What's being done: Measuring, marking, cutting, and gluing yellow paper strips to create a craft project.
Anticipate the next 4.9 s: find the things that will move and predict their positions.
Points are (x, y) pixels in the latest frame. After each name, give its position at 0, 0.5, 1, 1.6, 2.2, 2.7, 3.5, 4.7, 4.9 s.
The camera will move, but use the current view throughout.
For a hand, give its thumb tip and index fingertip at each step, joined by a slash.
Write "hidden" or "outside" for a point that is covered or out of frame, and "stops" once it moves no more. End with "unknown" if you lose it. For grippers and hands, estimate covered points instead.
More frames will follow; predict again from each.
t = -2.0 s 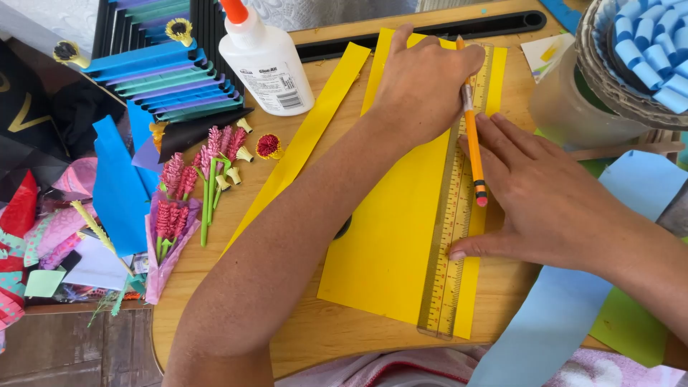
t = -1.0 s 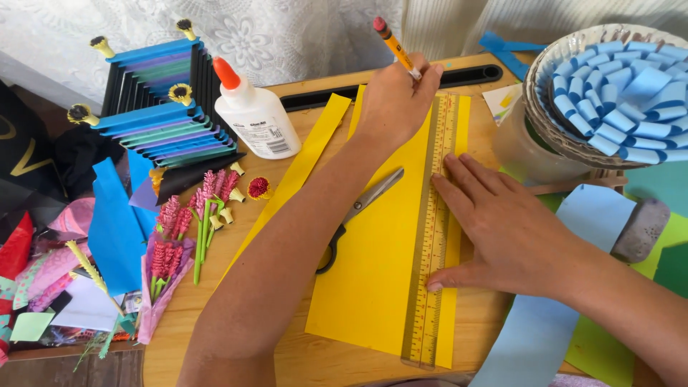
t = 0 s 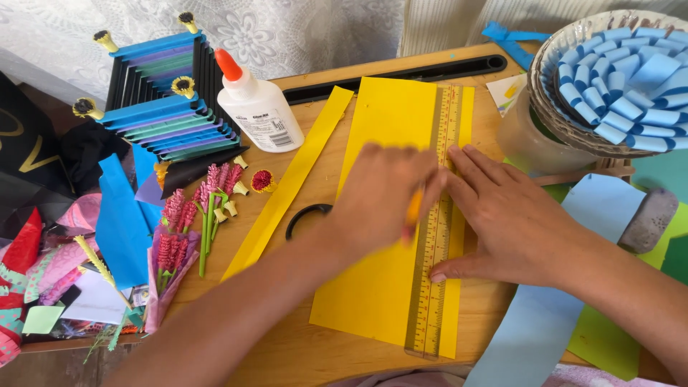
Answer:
orange pencil: (415, 206) (387, 362) (298, 179) (277, 219) stops
clear plastic ruler: (435, 219) (435, 219) (480, 169) stops
black-handled scissors: (323, 215) (323, 215) (344, 214) (339, 235) (338, 231) (335, 235) (340, 225) (344, 198) (336, 195)
large yellow paper sheet: (393, 217) (393, 217) (393, 217) (393, 217) (394, 226) (381, 232) (409, 122) outside outside
left hand: (406, 234)/(414, 204) (423, 364)/(379, 357) (347, 231)/(328, 219) (330, 262)/(339, 252) (321, 260)/(335, 239) (333, 251)/(342, 230) (329, 258)/(335, 222) (344, 263)/(365, 187) (341, 260)/(360, 182)
right hand: (433, 283)/(436, 170) (442, 278)/(447, 167) (458, 258)/(484, 213) (431, 125)/(436, 107) (403, 73)/(435, 82) (396, 14)/(396, 57) (464, 151)/(469, 102) outside (477, 3)/outside

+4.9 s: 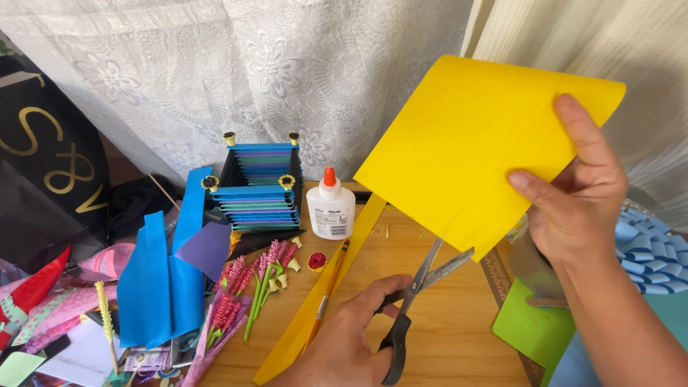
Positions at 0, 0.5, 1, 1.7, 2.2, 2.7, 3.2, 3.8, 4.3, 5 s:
large yellow paper sheet: (489, 145) (445, 169) (445, 168) (450, 169) (452, 168) (435, 191) (438, 186) (440, 187) (421, 198) (422, 195)
left hand: (393, 345)/(412, 279) (385, 340)/(404, 273) (386, 343)/(404, 273) (387, 336)/(408, 275) (389, 335)/(408, 278) (391, 333)/(412, 294) (388, 338)/(410, 295) (387, 334)/(412, 300) (400, 348)/(409, 309) (391, 341)/(407, 291)
right hand: (514, 180)/(563, 104) (482, 201)/(518, 125) (479, 203)/(516, 128) (481, 203)/(518, 129) (482, 204)/(521, 129) (485, 221)/(492, 145) (482, 224)/(488, 147) (482, 229)/(489, 147) (478, 248)/(477, 155) (473, 251)/(474, 158)

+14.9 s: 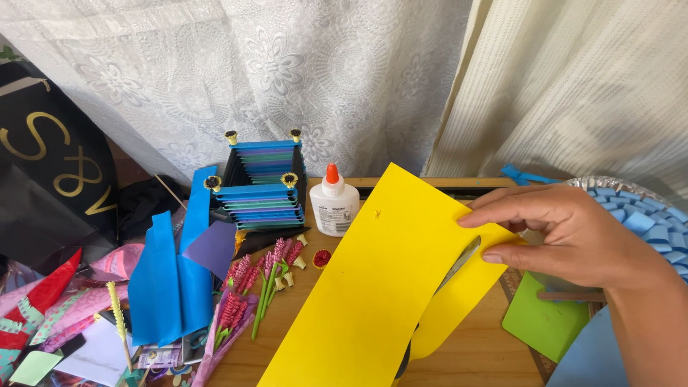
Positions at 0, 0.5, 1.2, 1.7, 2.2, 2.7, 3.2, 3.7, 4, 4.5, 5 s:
black-handled scissors: hidden hidden hidden (384, 286) (399, 304) (402, 311) stops
large yellow paper sheet: (371, 285) (370, 296) (375, 292) (449, 316) stops
wide yellow paper strip: (460, 296) (452, 296) (459, 295) (519, 269) (558, 161) (578, 299) (537, 319) (526, 380) (498, 360) (501, 355) (490, 358)
right hand: (491, 259)/(465, 220) (472, 267)/(447, 232) (485, 263)/(450, 227) (552, 218)/(511, 203) (680, 125)/(684, 108) (683, 240)/outside (659, 285)/(658, 263) (553, 349)/(531, 291) (481, 356)/(477, 323) (480, 354)/(481, 346) (493, 348)/(472, 336)

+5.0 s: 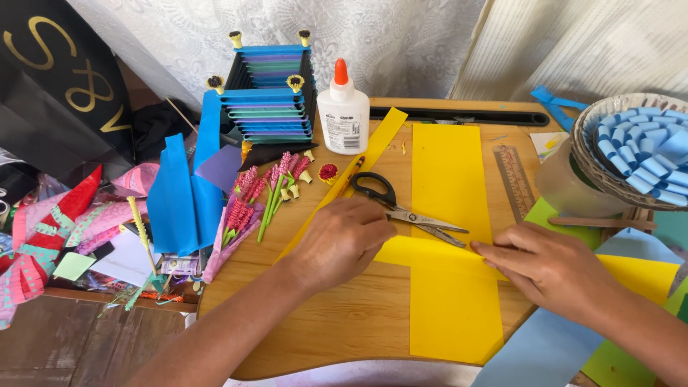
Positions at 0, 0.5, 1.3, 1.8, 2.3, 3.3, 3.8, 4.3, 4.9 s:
wide yellow paper strip: (489, 263) (495, 267) (493, 266) (493, 263) (494, 265) (493, 265) (494, 265) (495, 266) (508, 268)
left hand: (380, 222)/(384, 235) (386, 246)/(392, 248) (386, 249)/(395, 249) (391, 249)/(384, 258) (392, 253)/(386, 259) (393, 251)/(377, 263) (390, 251)/(372, 265) (387, 276)/(375, 280) (388, 273)/(374, 287)
right hand: (494, 260)/(474, 248) (519, 259)/(479, 257) (530, 257)/(481, 257) (524, 258)/(482, 256) (525, 263)/(483, 257) (530, 269)/(481, 260) (527, 270)/(480, 260) (524, 271)/(483, 260) (558, 272)/(518, 260)

